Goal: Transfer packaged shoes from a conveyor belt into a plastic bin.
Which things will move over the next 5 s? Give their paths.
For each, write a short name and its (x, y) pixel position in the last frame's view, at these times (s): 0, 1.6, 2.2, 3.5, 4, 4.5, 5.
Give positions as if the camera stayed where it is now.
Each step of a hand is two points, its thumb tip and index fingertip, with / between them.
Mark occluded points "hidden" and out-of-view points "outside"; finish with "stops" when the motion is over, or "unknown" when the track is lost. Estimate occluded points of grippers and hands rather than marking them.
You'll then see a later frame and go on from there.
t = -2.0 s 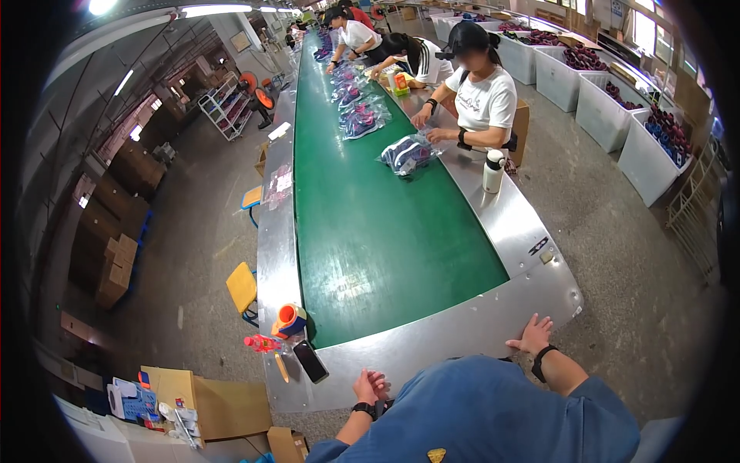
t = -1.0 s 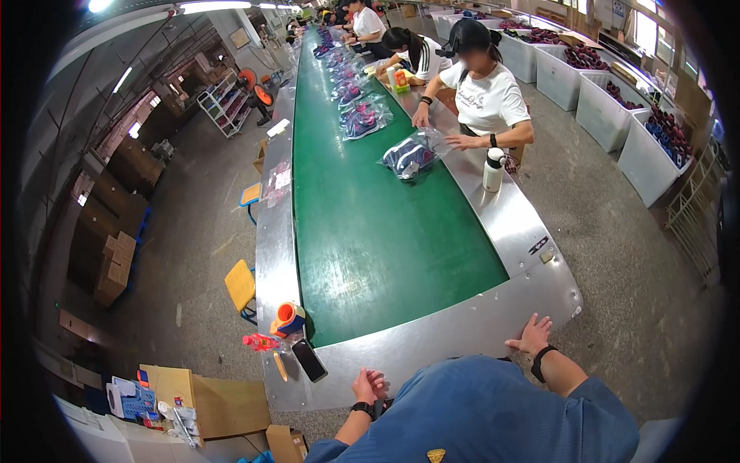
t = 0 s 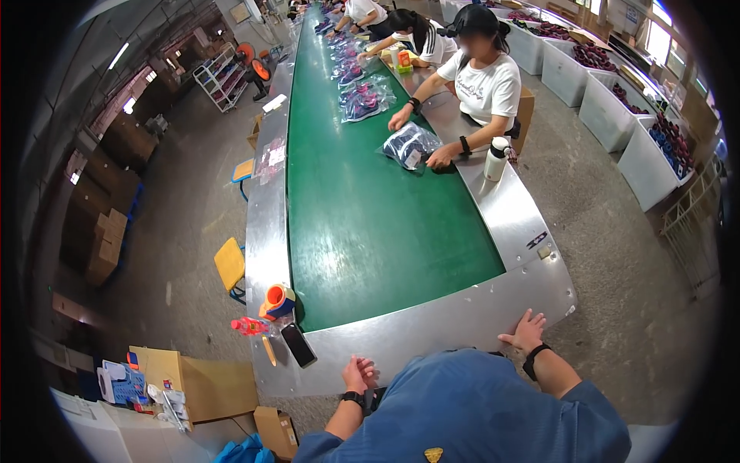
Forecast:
bagged navy and pink shoes: (412, 147) (404, 145) (403, 189) (427, 338) (449, 317) (460, 347) (460, 347)
left hand: (352, 355)/(362, 360) (341, 376)/(356, 385) (352, 336)/(370, 337) (406, 353)/(412, 347) (501, 460)/(507, 456) outside outside

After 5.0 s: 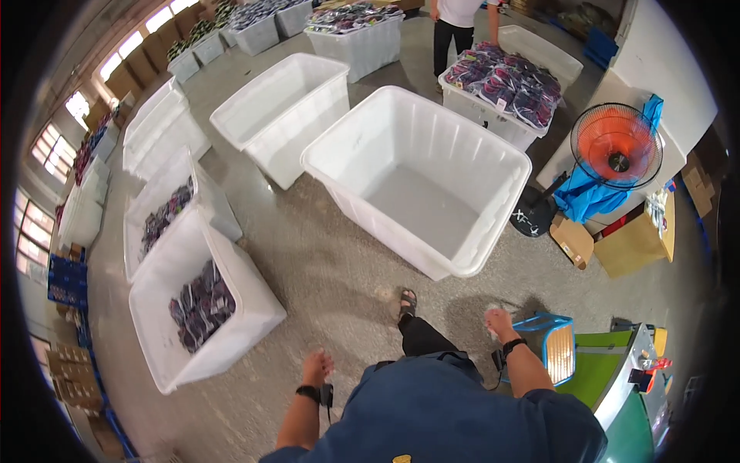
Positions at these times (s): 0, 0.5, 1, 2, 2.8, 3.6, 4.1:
large white plastic bin: (416, 179) (415, 179) (419, 177) (411, 174) (342, 212) (351, 323) (387, 327)
left hand: (319, 352)/(323, 353) (275, 309)/(280, 312) (240, 255)/(246, 256) (243, 141)/(245, 145) (304, 138)/(310, 157) (299, 186)/(310, 199) (238, 174)/(241, 171)
right hand: (484, 314)/(484, 317) (408, 231)/(411, 235) (351, 199)/(356, 206) (309, 170)/(316, 173) (234, 222)/(242, 222) (255, 321)/(260, 327) (307, 282)/(313, 288)

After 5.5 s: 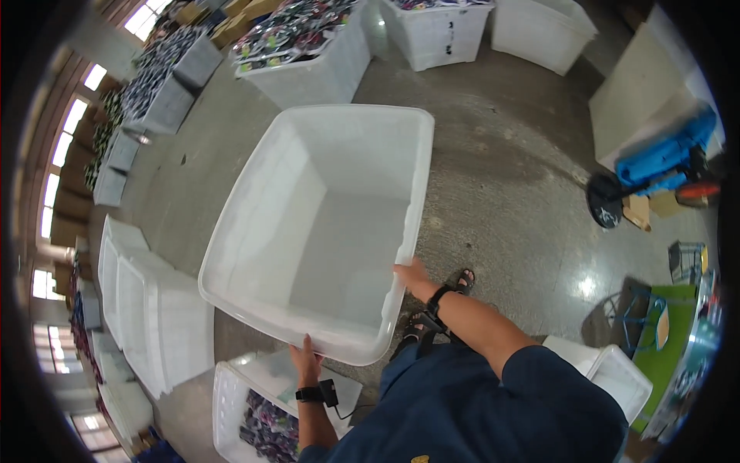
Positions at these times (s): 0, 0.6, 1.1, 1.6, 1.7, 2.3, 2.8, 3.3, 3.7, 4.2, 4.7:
large white plastic bin: (601, 376) (601, 376) (601, 376) (601, 376) (601, 376) (601, 376) (601, 376) (601, 376) (594, 407) (601, 416) (576, 414)
large white plastic bin: (321, 231) (377, 194) (435, 133) (485, 79) (492, 84) (586, 174) stops
left hand: (306, 335)/(296, 331) (366, 291)/(345, 300) (426, 200)/(407, 210) (444, 146)/(435, 137) (468, 152)/(464, 148) (559, 213)/(556, 213) (600, 222)/(597, 223) (634, 260)/(630, 260) (657, 264)/(654, 262) (649, 308)/(645, 306) (605, 354)/(601, 352)
right hand: (393, 264)/(402, 261) (470, 222)/(464, 219) (533, 188)/(527, 191) (571, 264)/(567, 266) (561, 312)/(557, 314) (500, 364)/(491, 363) (553, 352)/(547, 354) (561, 343)/(553, 342) (593, 339)/(585, 339) (607, 356)/(597, 358) (546, 286)/(539, 282)

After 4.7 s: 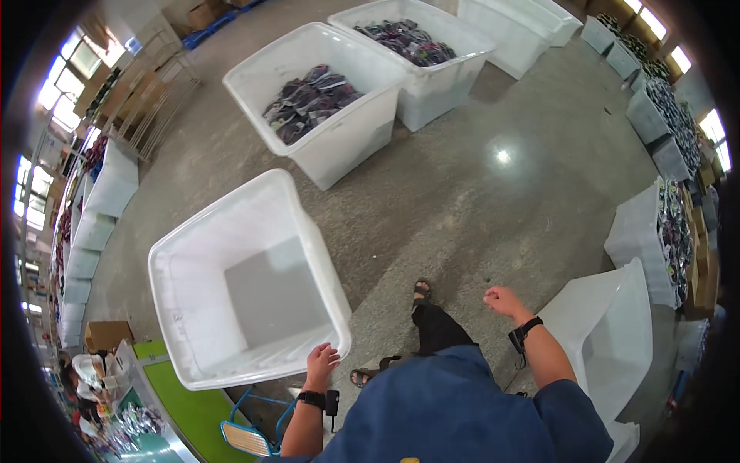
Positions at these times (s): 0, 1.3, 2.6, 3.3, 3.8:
large white plastic bin: (249, 281) (219, 258) stops
bagged dark shoes with white tag: hidden (314, 82) (322, 115) (319, 109) (338, 69)
left hand: (328, 346)/(330, 343) (285, 159)/(281, 187) (287, 165)/(285, 178) (284, 172)/(283, 185) (279, 185)/(275, 200)
right hand: (483, 297)/(485, 295) (367, 73)/(367, 75) (329, 117)/(333, 116) (331, 112)/(329, 109) (371, 78)/(370, 78)

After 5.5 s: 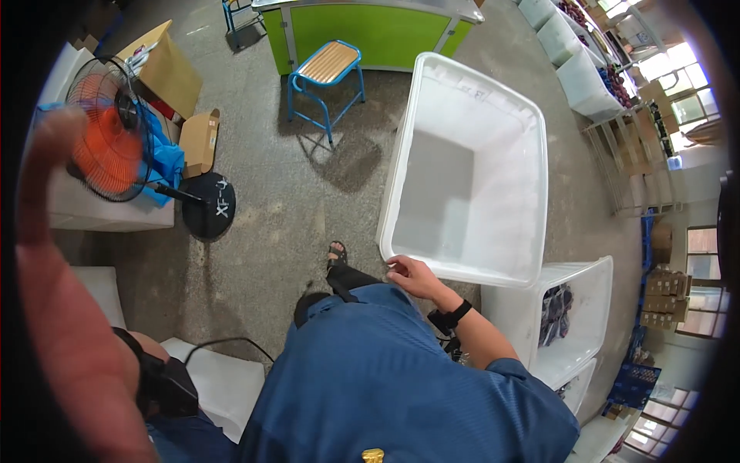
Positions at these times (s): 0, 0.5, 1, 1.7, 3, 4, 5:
bagged navy and pink shoes: hidden outside outside outside outside outside (384, 165)
large white plastic bin: (465, 174) (415, 130) (424, 113) (425, 122) (391, 73) stops
right hand: (360, 273)/(358, 260) (336, 188)/(345, 182) (319, 161)/(330, 161) (341, 91)/(353, 91) outside outside (397, 151)/(399, 165)

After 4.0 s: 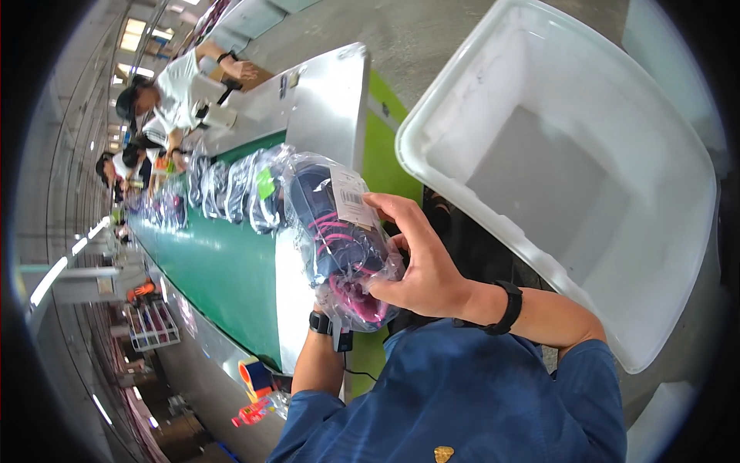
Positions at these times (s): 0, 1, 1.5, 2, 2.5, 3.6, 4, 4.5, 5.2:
bagged navy and pink shoes: (341, 243) (609, 204) stops
bagged navy shoes with green label: (268, 191) (268, 191) (293, 196) (316, 217) (300, 237) (368, 176) (526, 138) (574, 165) (574, 165)
bagged navy shoes with white soles: (240, 191) (240, 191) (240, 191) (240, 191) (240, 191) (240, 191) (240, 191) (240, 191) (273, 180)
left hand: (326, 252)/(353, 229) (316, 175)/(324, 165) (263, 203)/(256, 214) (294, 231)/(279, 226) (266, 280)/(274, 259) (324, 216)/(328, 197) (441, 190)/(428, 154) (300, 194)/(282, 184) (272, 215)/(250, 204)
right hand: (374, 281)/(368, 199) (651, 209)/(659, 213) (593, 167)/(593, 160) (328, 213)/(342, 190) (325, 237)/(305, 242) (358, 234)/(344, 213) (550, 172)/(553, 146) (586, 193)/(592, 177) (527, 184)/(528, 165)

